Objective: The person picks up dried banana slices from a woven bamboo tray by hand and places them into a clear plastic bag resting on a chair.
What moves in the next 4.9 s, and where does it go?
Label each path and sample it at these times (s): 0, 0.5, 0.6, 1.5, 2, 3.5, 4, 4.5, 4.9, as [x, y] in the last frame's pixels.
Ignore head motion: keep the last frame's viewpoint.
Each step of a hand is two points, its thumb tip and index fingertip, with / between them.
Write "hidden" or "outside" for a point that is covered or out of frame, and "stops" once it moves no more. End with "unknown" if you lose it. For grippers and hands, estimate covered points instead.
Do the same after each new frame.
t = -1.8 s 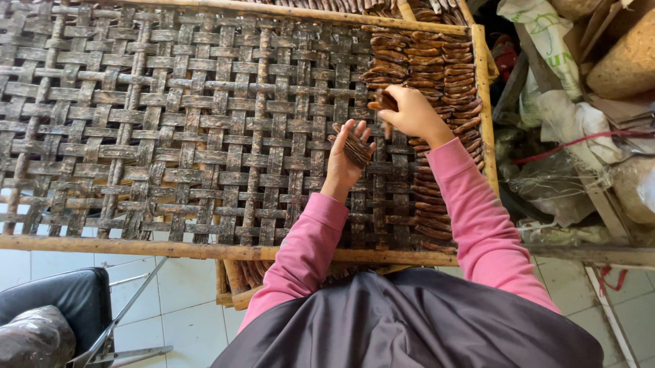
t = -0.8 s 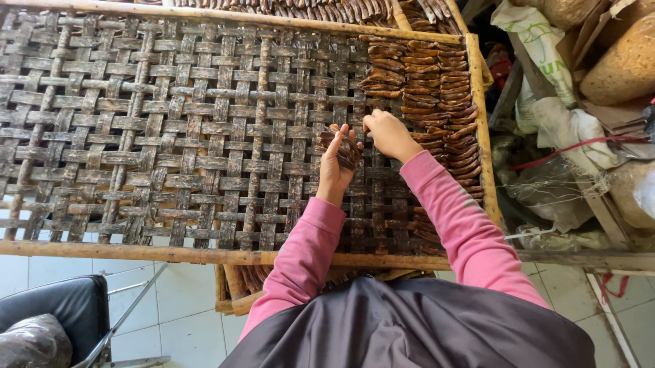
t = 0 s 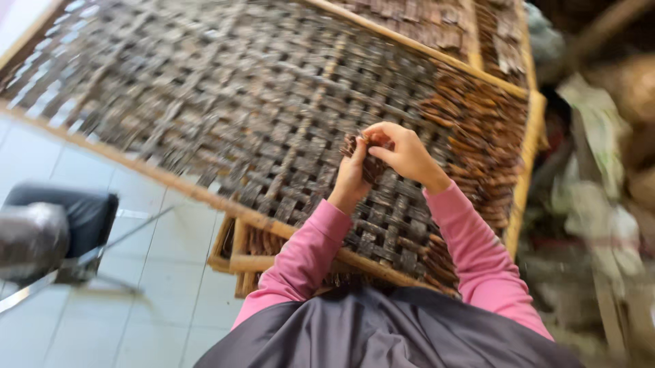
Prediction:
bunch of dried banana slices: [362, 155] [244, 247] [206, 283] [38, 365] [5, 342] [28, 317] [32, 315] [33, 311] [66, 289]
clear plastic bag of banana slices: [31, 240] [31, 240] [31, 240] [31, 240] [52, 277] outside stops
left hand: [358, 138]/[372, 133] [236, 231]/[242, 215] [195, 260]/[207, 244] [31, 349]/[35, 337] outside [31, 302]/[30, 304] [40, 302]/[35, 302] [52, 300]/[37, 301] [82, 286]/[71, 287]
right hand: [372, 151]/[368, 134] [251, 224]/[242, 220] [200, 265]/[188, 264] [25, 356]/[22, 347] [37, 245]/[31, 242] [103, 278]/[100, 287] [105, 283]/[105, 285] [37, 285]/[33, 285] [102, 295]/[100, 294]

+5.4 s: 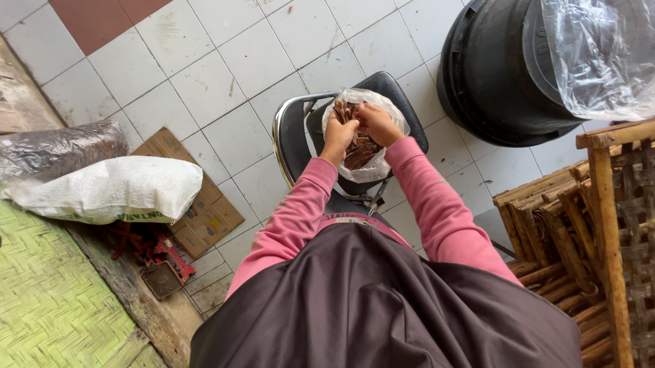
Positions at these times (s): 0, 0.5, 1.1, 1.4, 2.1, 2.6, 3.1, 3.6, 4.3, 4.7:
bunch of dried banana slices: [344, 112] [327, 109] [326, 111] [326, 110] [379, 107] [387, 125] [392, 124] [381, 121] [359, 141] [356, 126]
clear plastic bag of banana slices: [365, 135] [365, 135] [365, 135] [362, 136] [348, 138] [344, 127] [341, 121] [349, 150] [367, 146] [367, 146]
left hand: [357, 122]/[349, 111] [343, 112]/[333, 102] [342, 116]/[333, 105] [342, 114]/[334, 103] [378, 121]/[384, 105] [385, 124]/[392, 114] [392, 125]/[398, 112] [375, 121]/[387, 109] [357, 122]/[371, 124] [366, 124]/[363, 116]
right hand: [357, 109]/[351, 113] [355, 127]/[354, 124] [355, 147]/[357, 139] [393, 156]/[378, 132] [340, 140]/[339, 129] [344, 134]/[345, 115] [343, 134]/[342, 114] [366, 170]/[371, 164] [367, 150]/[371, 137] [392, 130]/[388, 125]

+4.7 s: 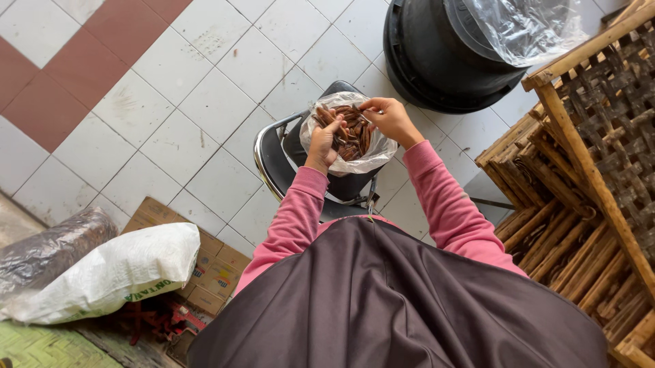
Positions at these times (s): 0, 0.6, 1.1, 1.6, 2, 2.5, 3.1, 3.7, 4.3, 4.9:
bunch of dried banana slices: [331, 122] [344, 89] [350, 89] [342, 86] [329, 76] [334, 83] [338, 86] [321, 89] [326, 86] [326, 86]
clear plastic bag of banana slices: [348, 135] [358, 110] [352, 107] [346, 77] stops
left hand: [339, 117]/[335, 110] [357, 89]/[350, 78] [362, 95]/[357, 82] [352, 87]/[347, 81] [341, 77]/[334, 72] [344, 88]/[341, 82] [346, 91]/[341, 83] [335, 89]/[324, 80] [339, 89]/[330, 78] [340, 90]/[330, 77]
right hand: [365, 115]/[360, 111] [365, 115]/[365, 115] [365, 110]/[366, 106] [360, 93]/[353, 97] [364, 118]/[363, 117] [361, 123]/[361, 122] [353, 112]/[357, 108] [357, 82]/[354, 84] [363, 103]/[361, 100] [354, 115]/[365, 100]

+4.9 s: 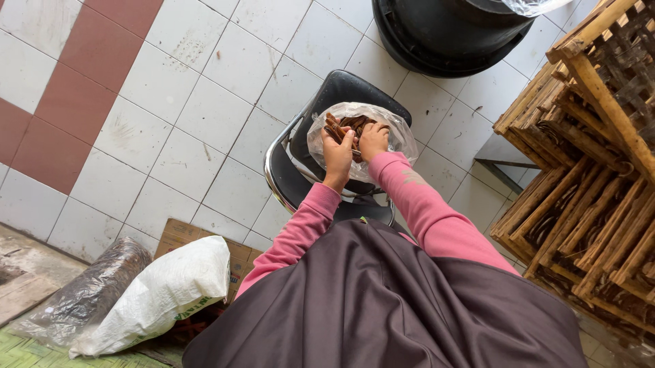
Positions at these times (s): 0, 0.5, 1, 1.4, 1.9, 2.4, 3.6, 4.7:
bunch of dried banana slices: [337, 130] [338, 128] [415, 114] [428, 108] [367, 106] [357, 132] [332, 133] [326, 134]
clear plastic bag of banana slices: [361, 142] [350, 140] [361, 112] [366, 114] [359, 139] stops
left hand: [351, 131]/[339, 119] [355, 132]/[343, 119] [416, 111]/[420, 109] [424, 111]/[434, 104] [377, 118]/[373, 94] [364, 145]/[358, 116] [343, 138]/[335, 123] [334, 132]/[328, 123]
right hand: [367, 140]/[375, 124] [368, 133]/[367, 119] [359, 121]/[362, 107] [361, 122]/[362, 107] [366, 132]/[359, 120] [363, 137]/[366, 131] [362, 133]/[357, 131] [356, 114]/[354, 113]

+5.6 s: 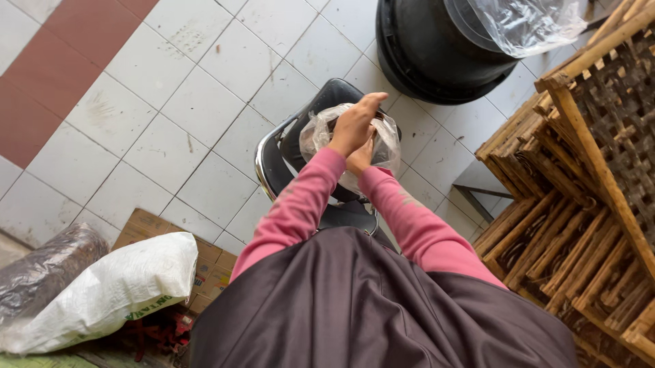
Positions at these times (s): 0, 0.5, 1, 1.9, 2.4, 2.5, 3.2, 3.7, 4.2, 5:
clear plastic bag of banana slices: [350, 145] [360, 148] [342, 150] [342, 146] [357, 141] [355, 141] [342, 140] [336, 149] [347, 140] [410, 87]
left hand: [368, 121]/[381, 96] [392, 117]/[408, 107] [353, 126]/[350, 98] [331, 141]/[324, 129] [321, 140]/[314, 128] [320, 140]/[313, 129] [322, 136]/[320, 127] [310, 136]/[300, 128] [307, 144]/[301, 136] [330, 153]/[325, 143]
right hand: [339, 135]/[350, 128] [345, 132]/[350, 123] [350, 136]/[348, 126] [336, 133]/[334, 133] [354, 132]/[349, 128] [354, 132]/[350, 128] [348, 130]/[345, 123] [332, 143]/[331, 132] [336, 124]/[336, 122] [350, 136]/[355, 113]

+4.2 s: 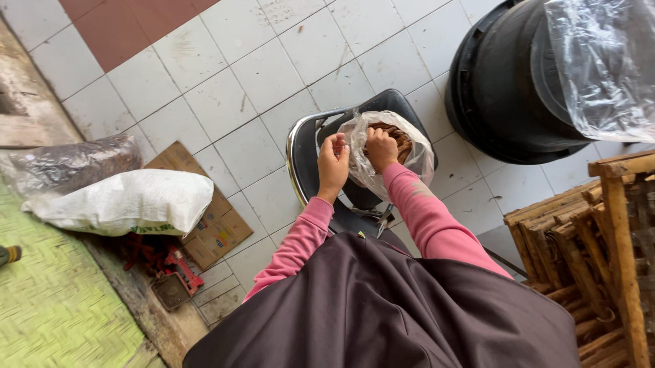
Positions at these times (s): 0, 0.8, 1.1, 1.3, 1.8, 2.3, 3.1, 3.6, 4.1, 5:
clear plastic bag of banana slices: [386, 153] [479, 117] stops
left hand: [346, 146]/[342, 137] [368, 160]/[366, 149] [431, 200]/[436, 186] [448, 251]/[456, 238] [446, 303]/[459, 295] outside outside outside outside outside
right hand: [373, 137]/[374, 135] [388, 151]/[399, 131] [453, 216]/[469, 200] [458, 265]/[475, 256] [458, 312]/[478, 306] outside outside outside outside outside

